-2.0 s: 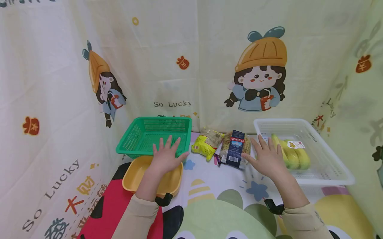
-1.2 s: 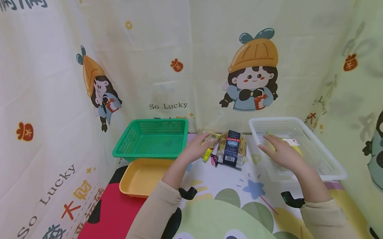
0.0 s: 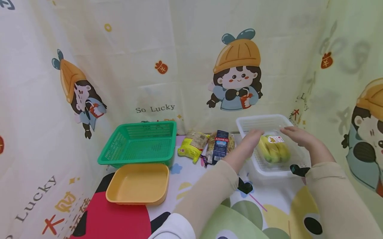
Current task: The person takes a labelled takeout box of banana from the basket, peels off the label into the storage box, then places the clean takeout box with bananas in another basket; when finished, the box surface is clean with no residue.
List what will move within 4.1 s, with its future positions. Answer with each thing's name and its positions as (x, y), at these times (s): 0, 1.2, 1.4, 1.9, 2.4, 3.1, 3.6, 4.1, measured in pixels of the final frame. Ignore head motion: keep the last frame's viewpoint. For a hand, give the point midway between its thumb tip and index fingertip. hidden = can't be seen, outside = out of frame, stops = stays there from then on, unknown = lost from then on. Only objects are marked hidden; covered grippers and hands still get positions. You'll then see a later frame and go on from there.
clear plastic box of bananas: (274, 147) (270, 147) (271, 143) (263, 129) (240, 132) (216, 146) (208, 164) (206, 176)
white banana label sticker: (275, 139) (271, 138) (273, 133) (264, 118) (240, 124) (213, 138) (206, 156) (205, 168)
left hand: (264, 131) (270, 146) (270, 141) (251, 123) (226, 129) (197, 146) (186, 155) (186, 158)
right hand: (286, 128) (289, 136) (290, 130) (281, 117) (260, 123) (234, 123) (223, 139) (219, 150)

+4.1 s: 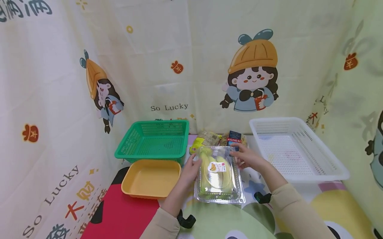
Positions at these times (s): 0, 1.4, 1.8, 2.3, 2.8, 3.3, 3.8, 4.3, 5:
clear plastic box of bananas: (218, 175) (219, 187) (222, 183) (223, 166) (220, 157) (220, 163) (220, 172) (220, 176) (221, 178)
white banana label sticker: (217, 167) (220, 176) (224, 173) (226, 158) (222, 151) (219, 157) (219, 166) (220, 171) (221, 172)
left hand: (198, 157) (209, 159) (200, 156) (188, 149) (193, 145) (194, 149) (195, 156) (199, 160) (200, 163)
right hand: (231, 150) (221, 153) (227, 149) (241, 141) unknown

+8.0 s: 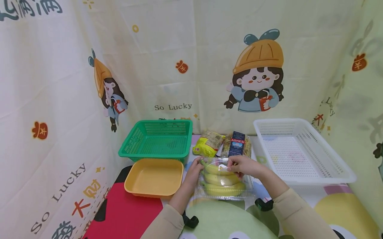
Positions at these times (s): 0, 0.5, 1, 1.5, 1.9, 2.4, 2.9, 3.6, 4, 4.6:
white banana label sticker: (229, 167) (230, 162) (228, 160) (227, 160) (228, 157) (229, 159) (228, 159) (227, 160) (219, 156) (192, 149)
left hand: (203, 163) (203, 163) (204, 163) (203, 162) (199, 164) (158, 159) (130, 167) (136, 170) (137, 168) (136, 166)
right hand: (228, 172) (231, 165) (232, 162) (231, 162) (229, 158) (231, 158) (229, 160) (227, 160) (219, 155) (193, 149)

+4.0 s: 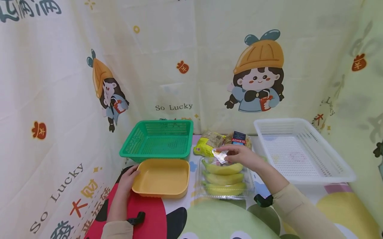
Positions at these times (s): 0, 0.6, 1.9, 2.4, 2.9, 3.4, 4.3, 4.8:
white banana label sticker: (220, 156) (192, 150) (156, 168) (153, 175) (151, 176) (155, 176) stops
right hand: (221, 156) (194, 150) (156, 171) (153, 177) (151, 178) (155, 179) (162, 178) (187, 162)

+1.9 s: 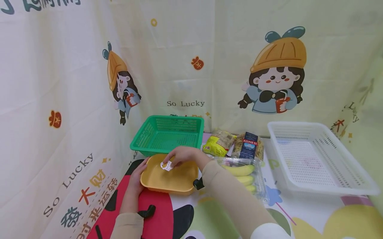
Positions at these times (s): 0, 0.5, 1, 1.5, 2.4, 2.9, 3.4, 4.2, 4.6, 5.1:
white banana label sticker: (166, 165) (163, 172) (161, 172) (164, 173) stops
left hand: (147, 162) (146, 162) (147, 161) (147, 161) (147, 162) (147, 161) (147, 161) (145, 163) (143, 163) (131, 159)
right hand: (166, 167) (162, 173) (160, 174) (164, 175) (171, 175) (198, 161) (245, 157) (254, 164) stops

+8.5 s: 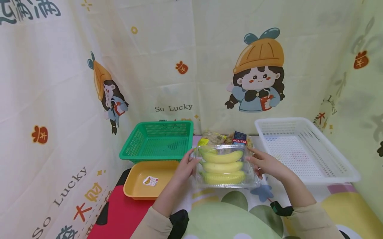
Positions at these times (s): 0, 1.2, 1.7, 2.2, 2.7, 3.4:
clear plastic box of bananas: (224, 166) (193, 142) (181, 137) (170, 135) (166, 138) (166, 143)
left hand: (196, 154) (167, 133) (156, 129) (144, 126) (140, 129) (142, 136)
right hand: (247, 154) (218, 131) (205, 129) (191, 128) (183, 128) (176, 132)

